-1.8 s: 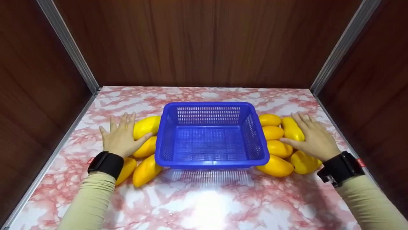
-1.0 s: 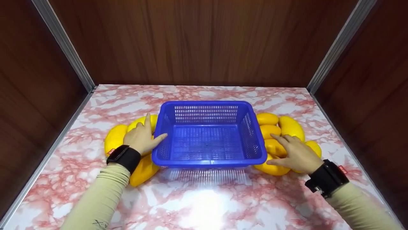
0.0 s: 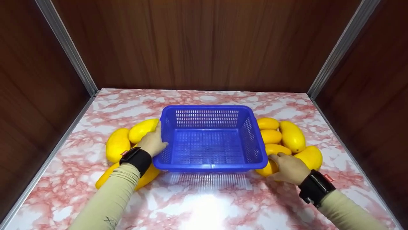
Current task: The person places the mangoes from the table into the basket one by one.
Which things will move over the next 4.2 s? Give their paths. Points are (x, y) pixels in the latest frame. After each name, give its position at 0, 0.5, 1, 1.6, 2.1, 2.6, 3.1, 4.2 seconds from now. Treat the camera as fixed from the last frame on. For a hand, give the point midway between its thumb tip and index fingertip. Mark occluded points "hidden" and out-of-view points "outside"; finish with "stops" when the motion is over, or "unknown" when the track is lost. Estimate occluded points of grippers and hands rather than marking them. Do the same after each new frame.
small orange-yellow mango: (269, 169) (272, 173) (274, 173) (278, 165) (279, 156) (278, 150) (274, 141) (265, 137)
right hand: (270, 166) (268, 167) (271, 167) (276, 156) (281, 148) (281, 144) (279, 137) (269, 134)

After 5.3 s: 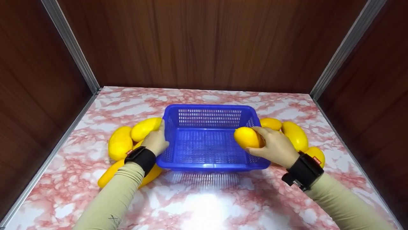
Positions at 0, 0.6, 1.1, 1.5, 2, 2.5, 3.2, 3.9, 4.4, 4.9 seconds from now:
small orange-yellow mango: (249, 139) (243, 142) (240, 145) (236, 149) (234, 150) (233, 151) (232, 155) (230, 156) (230, 156) (235, 157)
right hand: (252, 136) (246, 139) (243, 142) (241, 147) (238, 147) (236, 149) (236, 152) (235, 153) (234, 153) (237, 148)

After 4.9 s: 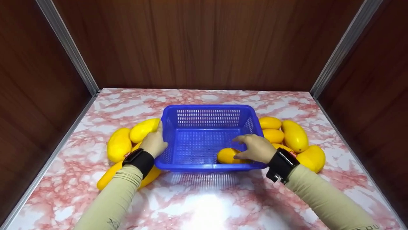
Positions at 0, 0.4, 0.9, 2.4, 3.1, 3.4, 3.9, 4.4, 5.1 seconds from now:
right hand: (236, 148) (242, 138) (251, 130) (288, 145) (304, 149) (305, 150) stops

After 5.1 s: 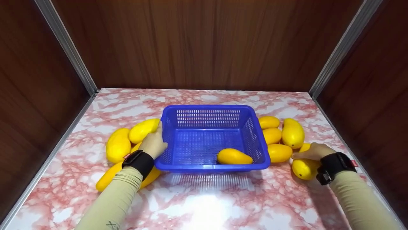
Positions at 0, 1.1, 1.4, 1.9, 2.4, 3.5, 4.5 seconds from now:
large yellow mango: (306, 163) (306, 162) (306, 162) (309, 162) (311, 154) (299, 134) (270, 121)
right hand: (303, 153) (303, 153) (303, 153) (305, 153) (308, 144) (295, 122) (270, 111)

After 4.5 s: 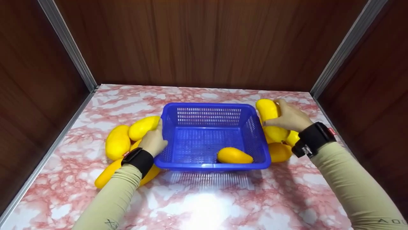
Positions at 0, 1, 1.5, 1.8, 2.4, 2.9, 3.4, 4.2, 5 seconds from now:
large yellow mango: (272, 121) (251, 121) (244, 124) (240, 125) (233, 129) (233, 132) (232, 135) stops
right hand: (271, 110) (251, 113) (243, 116) (240, 117) (233, 121) (233, 125) (232, 129) stops

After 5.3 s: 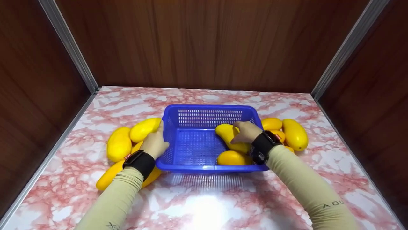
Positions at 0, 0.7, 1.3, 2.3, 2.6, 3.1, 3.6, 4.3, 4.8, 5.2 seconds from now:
right hand: (235, 132) (239, 128) (247, 122) (268, 124) (273, 131) (277, 147) (277, 152) (276, 156) stops

